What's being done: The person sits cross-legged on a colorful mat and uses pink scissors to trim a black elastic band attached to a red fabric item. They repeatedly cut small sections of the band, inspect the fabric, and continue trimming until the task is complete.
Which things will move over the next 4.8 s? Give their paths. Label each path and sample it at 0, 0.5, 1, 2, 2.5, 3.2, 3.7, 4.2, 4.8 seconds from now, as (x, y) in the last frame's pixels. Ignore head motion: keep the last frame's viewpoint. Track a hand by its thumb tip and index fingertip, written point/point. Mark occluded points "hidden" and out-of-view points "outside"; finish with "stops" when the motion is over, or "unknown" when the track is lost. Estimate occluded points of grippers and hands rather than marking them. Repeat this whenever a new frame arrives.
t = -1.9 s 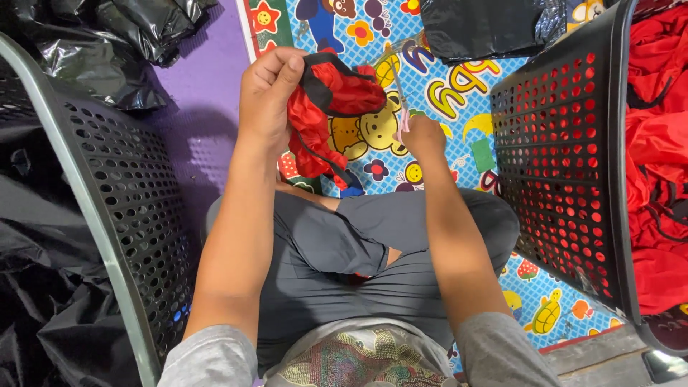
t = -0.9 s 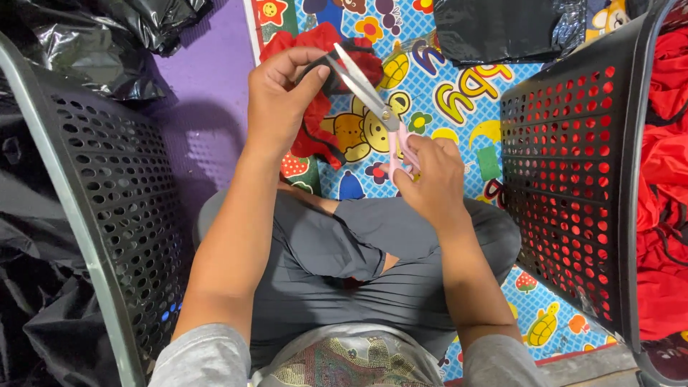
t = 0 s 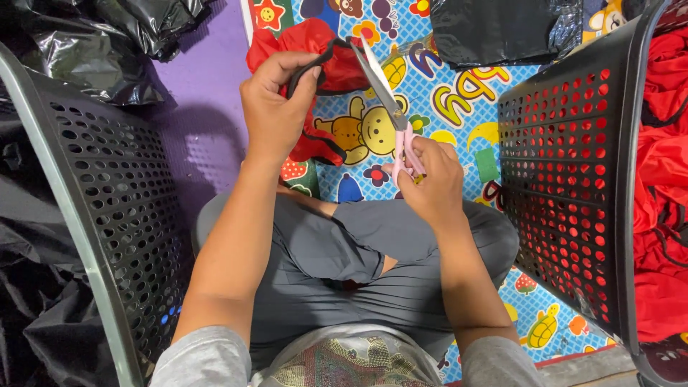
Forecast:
red fabric cover with black elastic band: (320, 77) (321, 59) (323, 61) (335, 108) (349, 112) (402, 66) (391, 45) (381, 38) (391, 44)
pink-handled scissors: (396, 113) (376, 124) (392, 118) (413, 111) hidden hidden (463, 106) stops
left hand: (315, 74)/(315, 61) (315, 79)/(313, 70) (314, 73)/(312, 64) (305, 73)/(317, 65) (332, 86)/(338, 78) (349, 93)/(340, 90) (358, 49)/(349, 23) (342, 73)/(339, 52) (329, 74)/(325, 52)
right hand: (401, 169)/(410, 144) (390, 175)/(398, 150) (400, 174)/(410, 152) (403, 147)/(419, 135) (401, 111)/(416, 90) (423, 105)/(427, 91) (386, 118)/(380, 112) (426, 79)/(415, 68) (456, 84)/(440, 84)

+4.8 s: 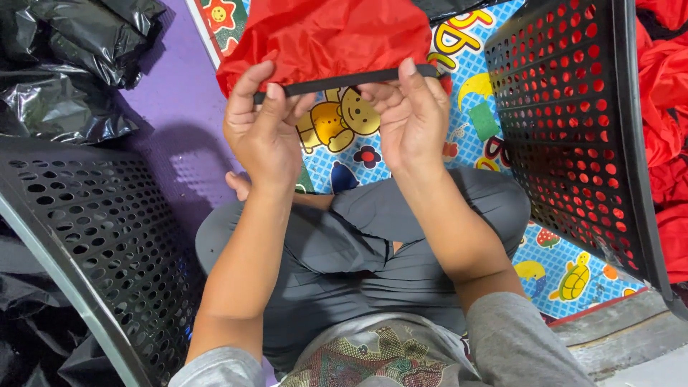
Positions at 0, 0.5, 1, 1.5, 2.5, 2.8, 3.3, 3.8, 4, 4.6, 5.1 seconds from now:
red fabric cover with black elastic band: (331, 41) (330, 38) (329, 39) (340, 42) (321, 85) (320, 95) (328, 108) (327, 104) (311, 60) (287, 70) (300, 74)
left hand: (274, 89)/(265, 65) (235, 85)/(229, 66) (217, 86)/(206, 64) (277, 91)/(261, 61) (307, 107)/(319, 108) (318, 115)/(297, 112) (313, 125)/(295, 114) (314, 126)/(298, 120) (329, 123)/(331, 79) (308, 106)/(300, 103) (291, 105)/(301, 116)
right hand: (413, 68)/(398, 70) (433, 64)/(429, 76) (438, 64)/(435, 60) (438, 65)/(424, 71) (355, 115)/(357, 100) (373, 109)/(365, 111) (388, 100)/(377, 103) (376, 106)/(365, 112) (355, 113)/(351, 105) (346, 114)/(355, 102) (401, 96)/(397, 111)

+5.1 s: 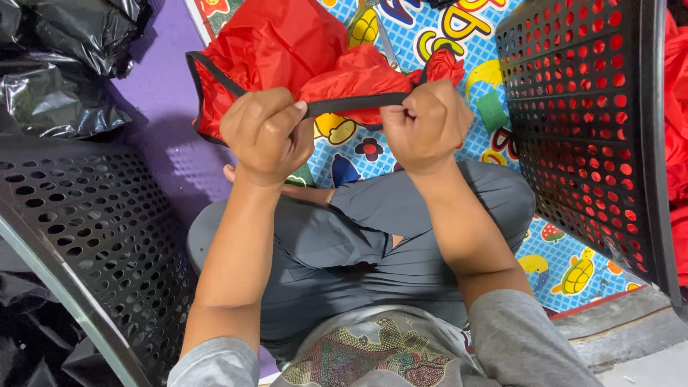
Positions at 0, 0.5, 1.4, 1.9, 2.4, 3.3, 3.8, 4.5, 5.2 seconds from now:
red fabric cover with black elastic band: (303, 62) (306, 59) (300, 52) (291, 48) (296, 60) (311, 85) (316, 82) (308, 58) (315, 65)
left hand: (293, 96)/(304, 108) (289, 95)/(289, 113) (265, 83)/(263, 72) (310, 88)/(312, 75) (303, 96)/(302, 83) (226, 68)/(231, 68) (176, 64)/(186, 59) (241, 74)/(244, 87) (244, 70)/(248, 59)
right hand: (411, 87)/(406, 103) (414, 68)/(427, 81) (392, 64)/(399, 57) (375, 78)/(377, 60) (372, 97)/(400, 86) (406, 75)/(414, 62) (445, 52)/(442, 48) (433, 64)/(442, 82) (407, 75)/(428, 67)

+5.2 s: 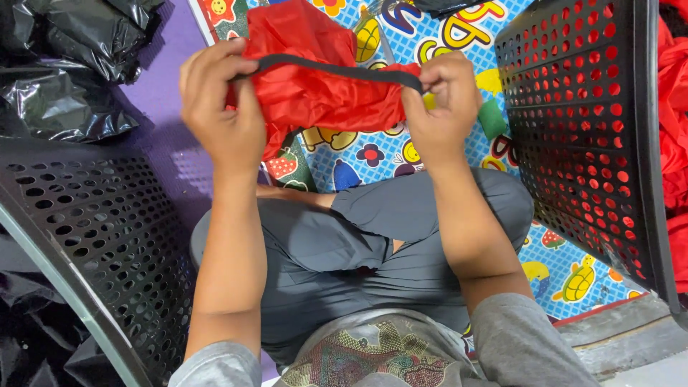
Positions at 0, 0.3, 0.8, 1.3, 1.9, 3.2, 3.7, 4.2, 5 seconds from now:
red fabric cover with black elastic band: (317, 73) (321, 86) (296, 79) (303, 65) (296, 58) (327, 58) (338, 58) (346, 60) (342, 103)
left hand: (249, 77)/(253, 67) (284, 128)/(293, 105) (366, 128)/(363, 113) (326, 93)/(336, 96) (248, 89)/(286, 59) (209, 83)/(227, 66) (225, 80)/(283, 103) (314, 94)/(319, 87) (310, 132)/(309, 123)
right hand: (406, 82)/(425, 75) (380, 93)/(404, 80) (362, 115)/(383, 95) (348, 105)/(352, 97) (350, 114)/(335, 119) (435, 57)/(419, 61) (420, 65)/(402, 66) (410, 78)/(395, 83) (381, 106)/(379, 116)

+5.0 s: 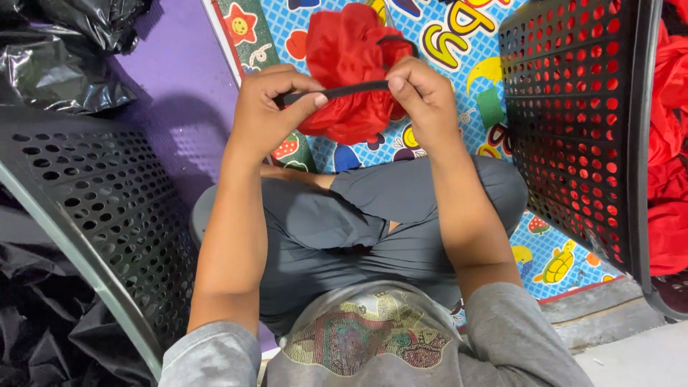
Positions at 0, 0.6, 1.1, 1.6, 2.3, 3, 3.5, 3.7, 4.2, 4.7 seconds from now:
red fabric cover with black elastic band: (353, 75) (346, 145) (346, 159) (368, 154) (334, 142) (320, 132) (356, 128) (356, 128) (354, 152) (354, 150)
left hand: (321, 102)/(320, 94) (284, 132)/(280, 142) (278, 138)/(275, 151) (311, 149)/(312, 121) (269, 169)/(284, 174) (211, 168)/(236, 186) (325, 173)/(331, 162) (317, 169)/(321, 172) (307, 184)/(303, 193) (272, 179)/(275, 184)
right hand: (390, 81)/(387, 91) (397, 127)/(400, 128) (405, 133)/(402, 133) (399, 148)/(395, 141) (451, 119)/(441, 123) (481, 143)/(464, 149) (398, 150)/(415, 164) (399, 165)/(400, 163) (417, 181)/(405, 183) (427, 182)/(403, 172)

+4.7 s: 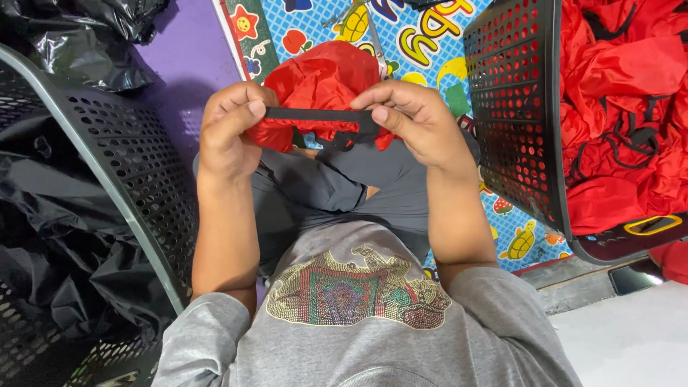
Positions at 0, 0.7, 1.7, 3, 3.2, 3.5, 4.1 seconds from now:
red fabric cover with black elastic band: (320, 88) (326, 84) (329, 68) (327, 64) (321, 63) (309, 64) (271, 62)
left hand: (259, 112)/(262, 121) (280, 105)/(279, 98) (346, 123)/(347, 117) (342, 125)/(333, 125) (340, 120)/(331, 119) (316, 105)/(308, 100) (305, 96)/(302, 99)
right hand: (374, 111)/(357, 105) (373, 118)/(364, 102) (354, 117)/(349, 112) (346, 117)/(351, 112) (342, 113)/(349, 107) (400, 55)/(400, 49) (378, 86)/(393, 78)

